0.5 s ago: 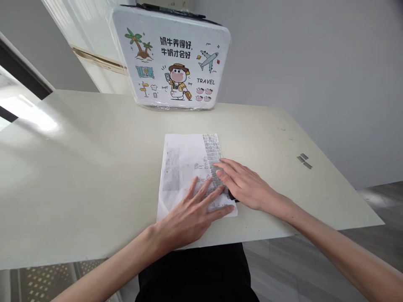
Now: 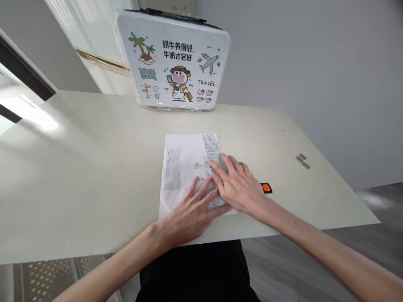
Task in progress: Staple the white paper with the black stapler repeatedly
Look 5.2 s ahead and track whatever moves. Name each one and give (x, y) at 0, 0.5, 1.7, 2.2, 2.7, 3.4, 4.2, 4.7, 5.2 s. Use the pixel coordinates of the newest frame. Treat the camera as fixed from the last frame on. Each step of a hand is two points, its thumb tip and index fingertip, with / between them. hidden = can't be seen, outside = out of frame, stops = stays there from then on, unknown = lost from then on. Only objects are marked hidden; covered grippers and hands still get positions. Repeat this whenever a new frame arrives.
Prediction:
white printed paper: (193, 176) (188, 178) (260, 153) (264, 156) stops
black stapler: (257, 190) (244, 193) (282, 177) (228, 158) (199, 151) (200, 152) (207, 144) (209, 144) (180, 122)
short staple strip: hidden hidden hidden hidden hidden (174, 146) (165, 142) (175, 147) (170, 148)
left hand: (206, 211)/(238, 206) (197, 215)/(227, 210) (251, 176)/(245, 153) (189, 143)/(190, 142) (170, 133)/(173, 139) (160, 130)/(167, 135) (168, 141)/(173, 138) (185, 158)/(189, 141) (170, 140)/(178, 143)
right hand: (213, 175)/(210, 162) (242, 200)/(234, 187) (285, 184)/(286, 178) (230, 162)/(230, 157) (209, 145)/(202, 148) (203, 156)/(203, 150) (214, 152)/(212, 145) (210, 149)/(213, 142) (180, 123)/(185, 119)

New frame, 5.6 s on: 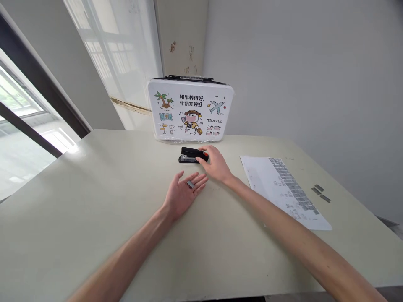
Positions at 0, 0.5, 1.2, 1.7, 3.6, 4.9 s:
white printed paper: (281, 190) (281, 190) (281, 190) (281, 188) (198, 226) (198, 226)
bunch of short staple strips: (321, 193) (321, 193) (321, 193) (321, 193) (323, 192) (229, 162)
short staple strip: (191, 185) (223, 180) (288, 190) (333, 197) hidden hidden
left hand: (187, 172)/(198, 174) (192, 171)/(205, 174) (195, 172)/(204, 175) (199, 174)/(204, 178) (195, 201)/(197, 185) (191, 201)/(195, 185)
right hand: (198, 159)/(198, 153) (220, 182)/(219, 182) (312, 198)/(311, 191) (284, 199)/(278, 185) (305, 204)/(329, 192) (223, 164)/(225, 160)

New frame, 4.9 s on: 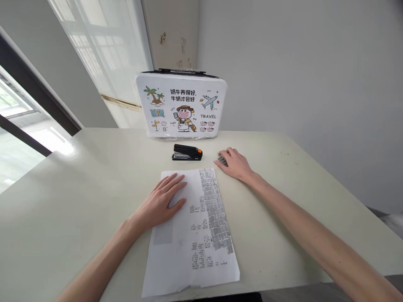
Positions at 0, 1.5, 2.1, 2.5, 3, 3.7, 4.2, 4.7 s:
bunch of short staple strips: (222, 159) (198, 189) (193, 188) (194, 189) (195, 190) (195, 191) (196, 191) (199, 195)
left hand: (183, 200)/(187, 184) (194, 176)/(205, 175) (188, 174)/(200, 173) (189, 176)/(201, 175) (190, 176)/(202, 175) (191, 176)/(202, 176) (192, 176)/(203, 177) (195, 181)/(205, 182)
right hand: (217, 161)/(218, 157) (234, 166)/(232, 163) (223, 165)/(222, 160) (224, 167)/(219, 166) (229, 165)/(224, 164) (221, 181)/(217, 173) (224, 181)/(222, 180) (206, 195)/(199, 188)

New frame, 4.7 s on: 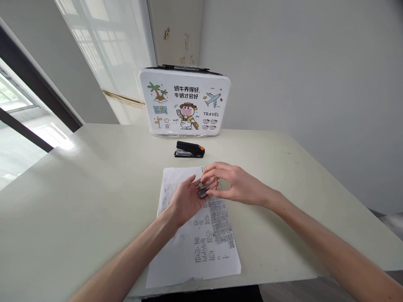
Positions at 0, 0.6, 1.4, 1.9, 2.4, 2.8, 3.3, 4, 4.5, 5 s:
red and white staple box: hidden hidden hidden hidden hidden hidden hidden outside (104, 233) (96, 232)
bunch of short staple strips: (201, 190) outside hidden outside outside outside outside hidden hidden hidden
silver staple strip: hidden hidden hidden hidden hidden hidden hidden outside (155, 209) (164, 188)
left hand: (198, 177)/(208, 178) (59, 294)/outside unknown
right hand: (210, 190)/(203, 184) (182, 293)/(175, 295) outside unknown

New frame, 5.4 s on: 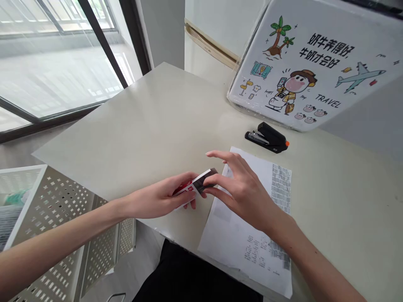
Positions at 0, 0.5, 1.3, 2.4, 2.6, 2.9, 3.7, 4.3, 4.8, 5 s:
red and white staple box: (195, 185) (197, 190) (203, 200) (247, 181) (246, 176) (237, 175) (229, 192) (193, 204) (172, 239) (167, 239)
bunch of silver staple strips: hidden hidden hidden (226, 188) (222, 185) (225, 192) (245, 182) (263, 174) (237, 152) (234, 164)
left hand: (202, 194)/(203, 196) (198, 200)/(207, 194) (193, 217)/(212, 208) (218, 179)/(244, 177) (220, 179)/(237, 169) (231, 182)/(227, 172) (221, 196)/(221, 189) (170, 204)/(181, 195) (166, 223)/(175, 216) (163, 227)/(171, 218)
right hand: (211, 184)/(207, 187) (226, 191)/(209, 202) (258, 186)/(253, 179) (238, 167)/(236, 158) (235, 170)/(234, 158) (234, 175)/(237, 172) (239, 187)/(232, 181) (272, 163)/(268, 175) (237, 139)/(236, 152) (255, 135)/(242, 150)

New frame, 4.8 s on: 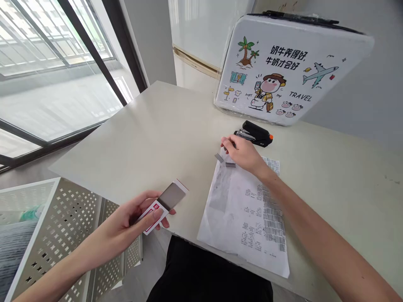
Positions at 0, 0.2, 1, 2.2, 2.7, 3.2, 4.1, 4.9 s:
red and white staple box: (162, 207) (159, 208) (168, 219) outside outside hidden hidden hidden
silver staple strip: (230, 164) (230, 164) (230, 164) (230, 164) (230, 164) (230, 164) (224, 155) (248, 148)
bunch of silver staple strips: (226, 150) (225, 161) (225, 161) (225, 161) (225, 161) (225, 161) (223, 151) (248, 141)
left hand: (163, 209)/(171, 205) (160, 213)/(168, 208) (176, 225)/(179, 202) outside (17, 298)/outside (58, 228)/(67, 218) (234, 155)/(232, 148) (252, 147)/(249, 137)
right hand: (221, 137)/(223, 149) (232, 131)/(225, 145) (183, 202)/(179, 193) outside outside (179, 298)/outside (275, 201)/(265, 190) (280, 212)/(270, 202)

